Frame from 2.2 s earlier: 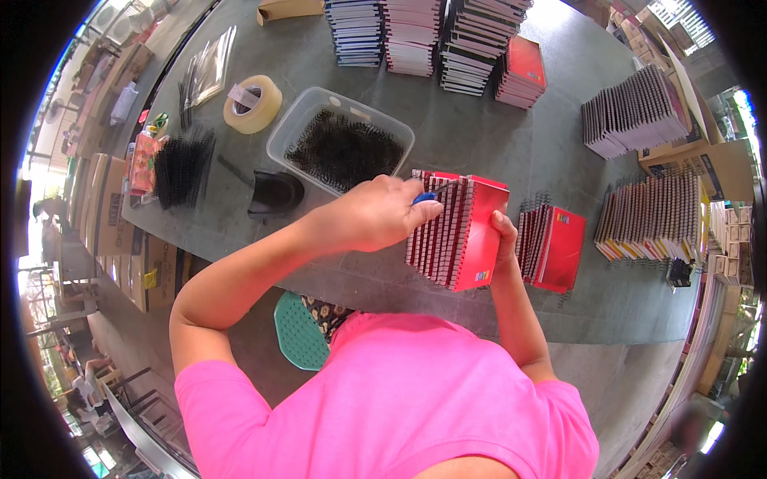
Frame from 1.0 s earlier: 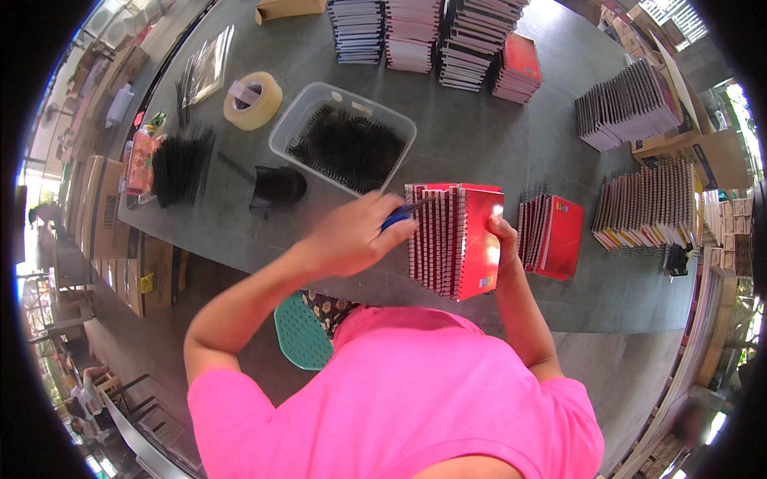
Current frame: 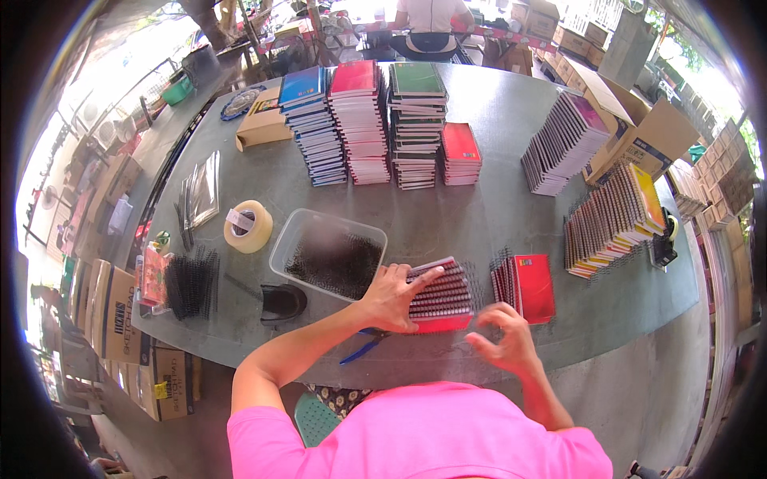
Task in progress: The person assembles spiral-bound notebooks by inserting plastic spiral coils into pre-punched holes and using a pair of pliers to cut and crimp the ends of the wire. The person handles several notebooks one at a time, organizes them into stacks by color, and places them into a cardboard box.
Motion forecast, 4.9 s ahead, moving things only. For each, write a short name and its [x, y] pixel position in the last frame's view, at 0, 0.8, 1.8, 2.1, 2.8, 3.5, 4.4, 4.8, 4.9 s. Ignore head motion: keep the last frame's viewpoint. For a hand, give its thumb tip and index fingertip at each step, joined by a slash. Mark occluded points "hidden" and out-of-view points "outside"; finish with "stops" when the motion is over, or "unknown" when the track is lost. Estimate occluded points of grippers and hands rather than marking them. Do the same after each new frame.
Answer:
blue-handled pliers: [363, 345] [363, 345] [363, 345] [363, 345] [363, 345] [369, 341] [336, 277] [335, 262] [335, 260]
thick stack of red spiral notebooks: [439, 296] [443, 294] [439, 293] [439, 291] [439, 293] [438, 303] [426, 292] [422, 280] [422, 280]
left hand: [418, 326]/[443, 269] [405, 257]/[438, 263] [397, 249]/[438, 257] [401, 244]/[435, 253] [407, 257]/[423, 264] [351, 365]/[361, 333] [325, 286]/[334, 262] [325, 277]/[330, 253] [326, 270]/[332, 246]
right hand: [465, 345]/[477, 308] [432, 322]/[476, 273] [427, 334]/[473, 265] [427, 341]/[476, 269] [453, 300]/[446, 267] [471, 272]/[428, 282] [444, 248]/[422, 260] [439, 240]/[420, 251] [439, 239]/[419, 251]

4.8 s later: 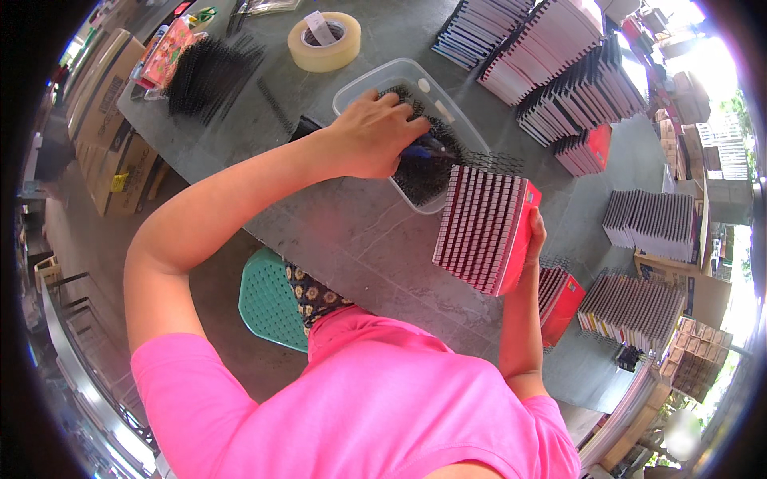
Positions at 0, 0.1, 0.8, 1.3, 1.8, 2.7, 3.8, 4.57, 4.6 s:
blue-handled pliers: [422, 151] [427, 151] [433, 156] [433, 153] [433, 154] [452, 158] [450, 154] stops
left hand: [390, 156]/[415, 134] [398, 150]/[426, 129] [405, 149]/[431, 129] [406, 150]/[430, 130] [403, 153]/[429, 131] [416, 154]/[438, 134] [422, 154]/[451, 127] stops
right hand: [534, 210]/[501, 200] [534, 209]/[501, 199] [531, 206]/[500, 197] [532, 205]/[500, 196] [531, 202]/[500, 196] [528, 200]/[500, 193] [525, 195]/[498, 187] stops

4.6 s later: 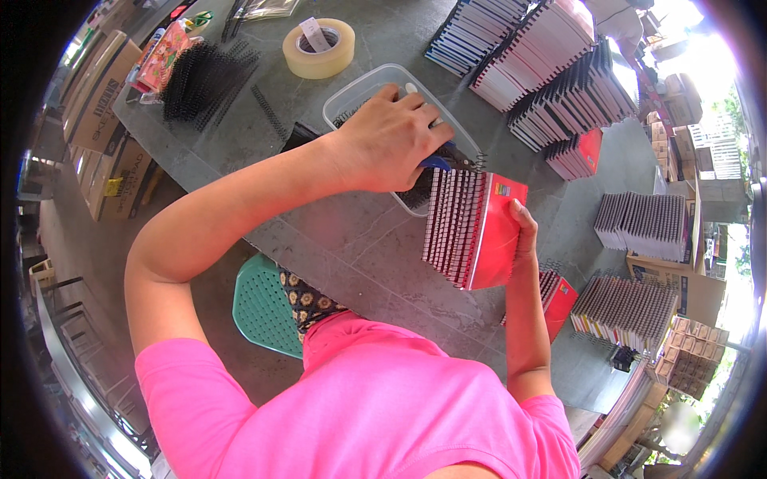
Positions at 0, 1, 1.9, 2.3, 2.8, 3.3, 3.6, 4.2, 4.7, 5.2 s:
blue-handled pliers: [439, 160] [435, 134] [442, 155] [451, 147] [464, 255] [476, 236] [477, 268] [479, 266] [479, 269] [483, 275]
thick stack of red spiral notebooks: [473, 228] [478, 227] [480, 242] [480, 260] [493, 287] [493, 288] [492, 291] stops
left hand: [413, 160]/[440, 133] [429, 168]/[429, 139] [438, 185]/[437, 162] [441, 166]/[440, 144] [478, 256]/[461, 266] [481, 251]/[452, 238] [500, 246]/[473, 272] [496, 253]/[466, 271] [500, 262]/[461, 271] [507, 266]/[464, 283]
right hand: [513, 202]/[485, 195] [523, 200]/[491, 195] [529, 217]/[496, 207] [529, 243]/[497, 227] [536, 281]/[510, 255] [537, 286]/[511, 257] [537, 288]/[509, 255] unknown

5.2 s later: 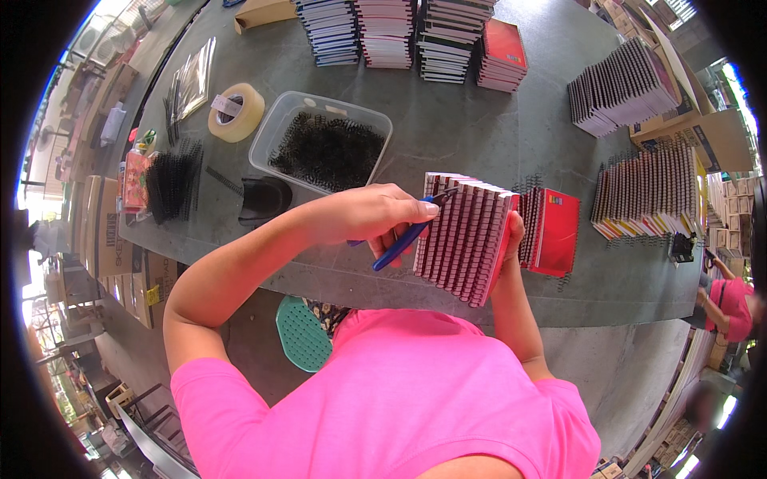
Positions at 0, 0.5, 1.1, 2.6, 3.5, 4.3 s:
blue-handled pliers: [407, 226] [424, 200] [406, 229] [386, 229] stops
thick stack of red spiral notebooks: [465, 237] [462, 233] [461, 236] [467, 261] [520, 29] [521, 29]
left hand: [434, 206]/[414, 242] [438, 218]/[404, 208] [437, 213]/[409, 238] [426, 238]/[422, 211] [518, 69]/[480, 44] [644, 339]/[671, 402]
right hand: [512, 212]/[473, 197] [507, 210]/[466, 199] [504, 212]/[462, 200] [517, 237]/[473, 225] [529, 6]/[513, 15] [599, 125]/[582, 113]

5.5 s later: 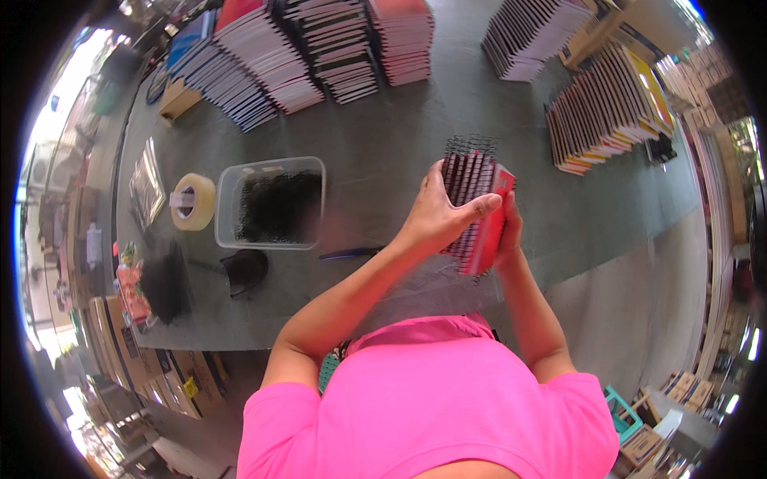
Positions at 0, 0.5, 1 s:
smaller stack of red spiral notebooks: [477, 211] [335, 166] [304, 181]
left hand: [492, 204]/[437, 158] [328, 209]/[287, 132] [288, 218]/[232, 150]
right hand: [507, 193]/[468, 188] [343, 190]/[348, 136] [312, 231]/[324, 142]

